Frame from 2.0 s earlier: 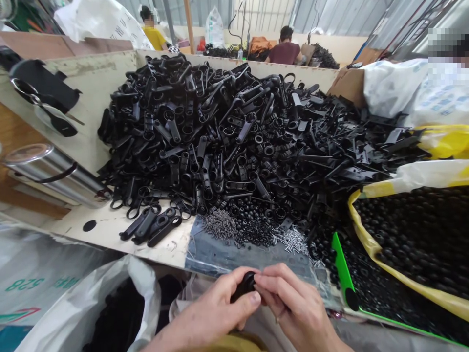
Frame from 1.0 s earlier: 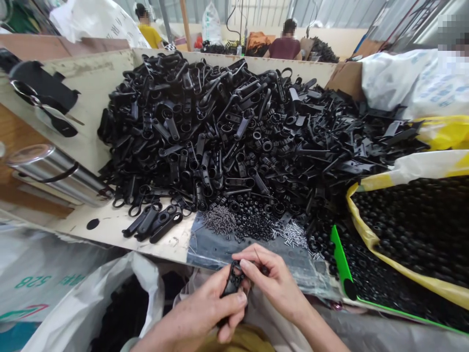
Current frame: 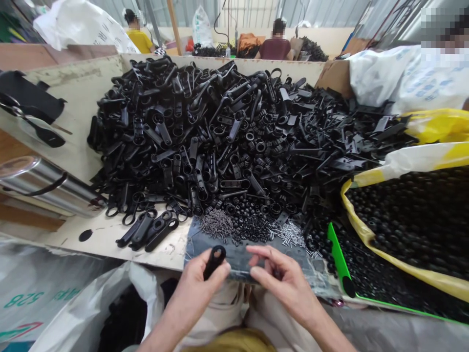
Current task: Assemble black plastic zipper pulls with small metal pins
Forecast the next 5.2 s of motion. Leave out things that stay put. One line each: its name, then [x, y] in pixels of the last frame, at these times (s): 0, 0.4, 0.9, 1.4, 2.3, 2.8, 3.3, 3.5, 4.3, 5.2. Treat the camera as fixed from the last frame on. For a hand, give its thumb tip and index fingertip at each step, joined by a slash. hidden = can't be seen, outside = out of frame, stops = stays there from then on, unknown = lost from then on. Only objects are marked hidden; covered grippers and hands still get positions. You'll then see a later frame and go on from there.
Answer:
black plastic zipper pull with ring end: [214, 262] [222, 238] [217, 243] [220, 256] [205, 256] [203, 254] [215, 261] [215, 263] [232, 268] [238, 268]
thin metal pick tool: [252, 259] [249, 253] [246, 247] hidden hidden [233, 258] [256, 254] [257, 255] hidden [250, 278]
small metal pin: hidden hidden hidden [241, 257] [241, 257] [238, 261] [234, 265] [235, 266] [248, 272] hidden
left hand: [229, 263]/[228, 269] [220, 240]/[220, 235] [216, 244]/[217, 241] [210, 257]/[220, 253] [216, 251]/[215, 261] [223, 251]/[219, 260] [235, 256]/[230, 265] [235, 258]/[230, 266] [252, 264]/[238, 277] [249, 269]/[251, 278]
right hand: [251, 267]/[244, 253] [257, 244]/[251, 247] [251, 245]/[245, 252] [259, 249]/[252, 254] [248, 254]/[241, 257] [243, 257]/[236, 262] [239, 257]/[233, 262] [239, 260]/[234, 265] [253, 271]/[249, 269] [250, 275]/[241, 276]

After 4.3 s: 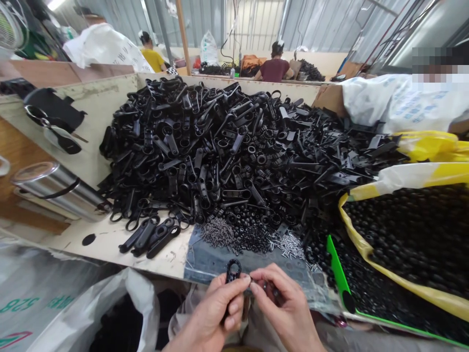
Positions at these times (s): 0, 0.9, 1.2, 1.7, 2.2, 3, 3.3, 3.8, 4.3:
black plastic zipper pull with ring end: [232, 277] [238, 277] [231, 276] [232, 278] [231, 276] [229, 275] [228, 275] [217, 269] hidden
thin metal pick tool: hidden [249, 288] [244, 287] [239, 287] [269, 253] [305, 213] [301, 212] hidden hidden
flat black plastic lever piece: hidden hidden hidden hidden hidden hidden hidden [289, 264] [232, 264]
left hand: [252, 273]/[238, 287] [249, 279]/[251, 289] [238, 278]/[243, 283] [239, 283]/[241, 277] [234, 279]/[234, 271] unknown
right hand: [253, 281]/[249, 279] [250, 285]/[241, 285] [252, 298]/[242, 283] [254, 296]/[238, 287] [254, 300]/[236, 282] [307, 215]/[310, 220] [310, 215]/[311, 226] [292, 264]/[281, 267] [241, 273]/[230, 256]

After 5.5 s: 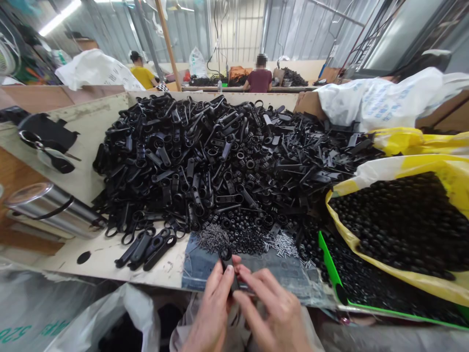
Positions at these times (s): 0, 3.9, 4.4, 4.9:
black plastic zipper pull with ring end: [228, 266] hidden hidden [243, 290]

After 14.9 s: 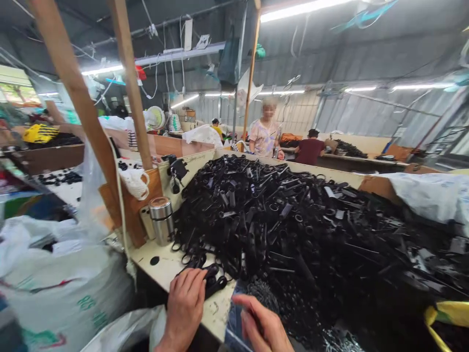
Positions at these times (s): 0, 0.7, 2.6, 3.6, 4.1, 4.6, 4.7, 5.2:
thin metal pick tool: hidden hidden hidden hidden [184, 240] [194, 228] [204, 223] hidden
left hand: [200, 283]/[208, 274] [196, 248]/[191, 230] [202, 225]/[209, 222] [177, 250]/[182, 247] [184, 244]/[180, 245] [184, 237]/[180, 241] [186, 236]/[183, 239] [232, 238]/[233, 239]
right hand: [241, 313]/[232, 301] [204, 307]/[196, 282] [198, 253]/[201, 246] [276, 245]/[280, 248] [186, 245]/[190, 240] [195, 236]/[199, 230] [203, 233]/[207, 227] [250, 229]/[251, 236]

